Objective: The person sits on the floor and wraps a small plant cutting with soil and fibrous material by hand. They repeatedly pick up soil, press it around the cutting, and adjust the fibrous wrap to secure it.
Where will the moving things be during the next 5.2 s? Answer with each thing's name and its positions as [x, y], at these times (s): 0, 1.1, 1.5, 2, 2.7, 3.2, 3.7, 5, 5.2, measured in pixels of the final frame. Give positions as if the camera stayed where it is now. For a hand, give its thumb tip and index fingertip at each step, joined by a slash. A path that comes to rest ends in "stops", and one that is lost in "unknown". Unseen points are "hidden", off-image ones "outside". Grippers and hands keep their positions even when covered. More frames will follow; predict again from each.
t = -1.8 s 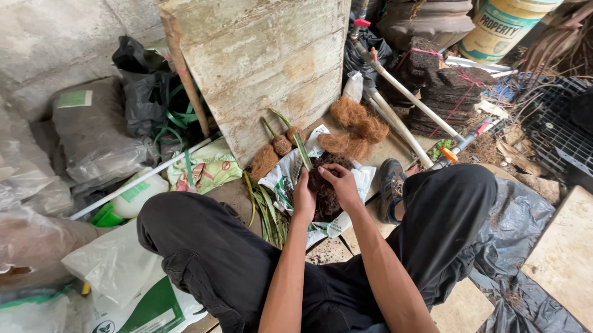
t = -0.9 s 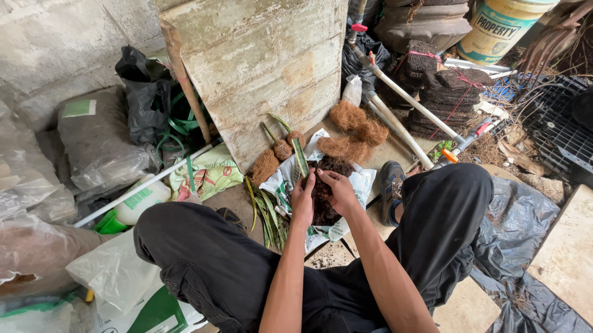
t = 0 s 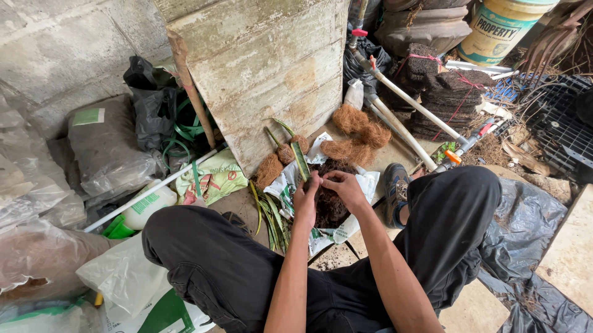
green leaf cutting with soil ball: [308, 181] [301, 182] [306, 184] [296, 187] [290, 196] [292, 198] [300, 193] [331, 184] [333, 186]
left hand: [315, 178]/[318, 174] [311, 178]/[311, 177] [314, 178]/[315, 179] [299, 178]/[304, 182] [293, 187]/[300, 194] [294, 190]/[303, 199] [286, 186]/[304, 187] [339, 197]/[325, 177] [342, 199]/[330, 178]
right hand: [321, 181]/[322, 179] [336, 179]/[334, 180] [338, 183]/[338, 182] [326, 199]/[327, 194] [315, 220]/[315, 193] [311, 221]/[309, 215] [321, 190]/[317, 189] [345, 162]/[323, 173] [331, 169]/[326, 173]

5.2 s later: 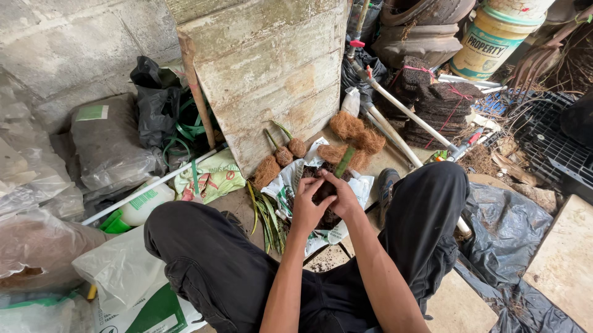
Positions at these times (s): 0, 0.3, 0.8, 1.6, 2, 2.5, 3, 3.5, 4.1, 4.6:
left hand: [336, 199]/[325, 178] [334, 199]/[326, 183] [333, 192]/[322, 179] [334, 189]/[322, 175] [317, 181]/[323, 183] [325, 187]/[324, 184] [297, 185]/[314, 182] [311, 181]/[312, 181] [333, 190]/[322, 186] [306, 184]/[314, 180]
right hand: [326, 170]/[322, 174] [334, 168]/[330, 172] [333, 169]/[327, 170] [327, 169]/[330, 183] [326, 173]/[318, 179] [324, 176]/[324, 182] [318, 179]/[309, 179] [330, 170]/[312, 171] [327, 175]/[329, 187] [324, 176]/[308, 171]

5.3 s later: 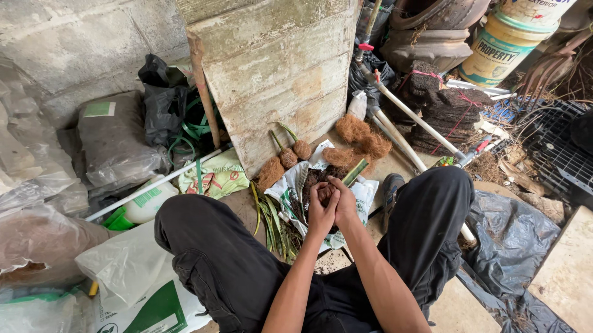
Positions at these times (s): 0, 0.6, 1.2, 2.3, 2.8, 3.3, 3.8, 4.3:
left hand: [338, 192]/[326, 184] [320, 182]/[324, 178] [335, 188]/[328, 182] [347, 203]/[331, 185] [320, 186]/[325, 180] [344, 196]/[335, 189] [348, 199]/[332, 185] [329, 187]/[323, 179]
right hand: [331, 176]/[335, 187] [335, 169]/[327, 174] [326, 177]/[325, 186] [330, 179]/[331, 190] [330, 180]/[327, 179] [332, 179]/[335, 189] [337, 173]/[334, 186] [335, 181]/[327, 178]

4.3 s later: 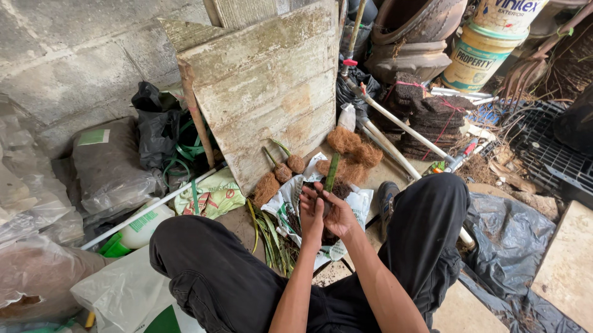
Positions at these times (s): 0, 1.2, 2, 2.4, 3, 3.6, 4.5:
green leaf cutting with soil ball: [324, 200] [305, 202] [291, 216] [294, 216] [288, 213] [300, 205] [307, 203]
left hand: [320, 198]/[315, 190] [314, 199]/[305, 199] [287, 212]/[291, 213] [292, 212]/[295, 214] [287, 207]/[288, 209] [301, 202]/[301, 202] [307, 201]/[309, 198]
right hand: [326, 192]/[318, 189] [327, 185]/[310, 190] [309, 224]/[314, 207] [303, 238]/[305, 234] [318, 207]/[320, 207] [332, 189]/[337, 192] [329, 196]/[328, 196]

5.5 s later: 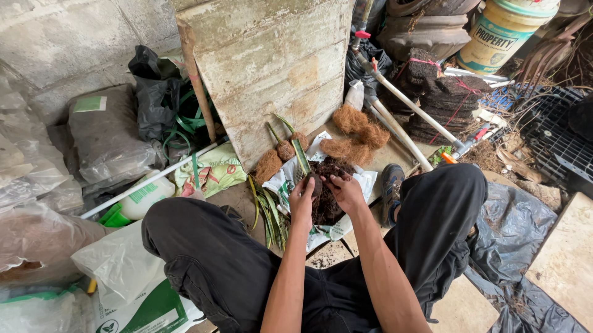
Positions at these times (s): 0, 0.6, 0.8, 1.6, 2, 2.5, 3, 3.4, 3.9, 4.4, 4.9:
green leaf cutting with soil ball: [311, 181] [312, 181] [312, 181] [311, 180] [313, 179] [321, 177] [332, 182] stops
left hand: [312, 179]/[312, 178] [313, 178]/[312, 176] [311, 178]/[310, 176] [311, 177]/[310, 175] [312, 177]/[312, 175] [328, 185]/[316, 173] [335, 187]/[322, 182] [332, 183]/[319, 178] [325, 181]/[323, 178] [337, 186]/[325, 177] [330, 185]/[326, 183]
right hand: [334, 175]/[334, 174] [333, 170]/[336, 169] [348, 163]/[331, 162] [331, 175]/[330, 160] [332, 173]/[330, 161] [343, 164]/[327, 164] [344, 161]/[328, 169] [337, 167]/[330, 172] [332, 169]/[327, 173] [333, 168]/[337, 180] [330, 168]/[330, 177]

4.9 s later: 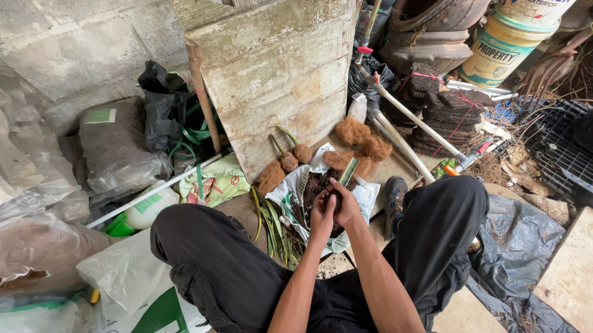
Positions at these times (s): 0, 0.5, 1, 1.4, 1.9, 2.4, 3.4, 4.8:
left hand: [333, 196]/[329, 194] [313, 192]/[321, 190] [339, 199]/[325, 192] [340, 198]/[331, 189] [323, 192]/[321, 186] [332, 194]/[320, 184] [312, 188]/[315, 183] [345, 196]/[329, 184]
right hand: [332, 179]/[332, 188] [335, 187]/[325, 182] [334, 182]/[332, 190] [333, 179]/[333, 189] [336, 178]/[323, 182] [338, 175]/[320, 187] [323, 185]/[316, 183] [332, 179]/[333, 190]

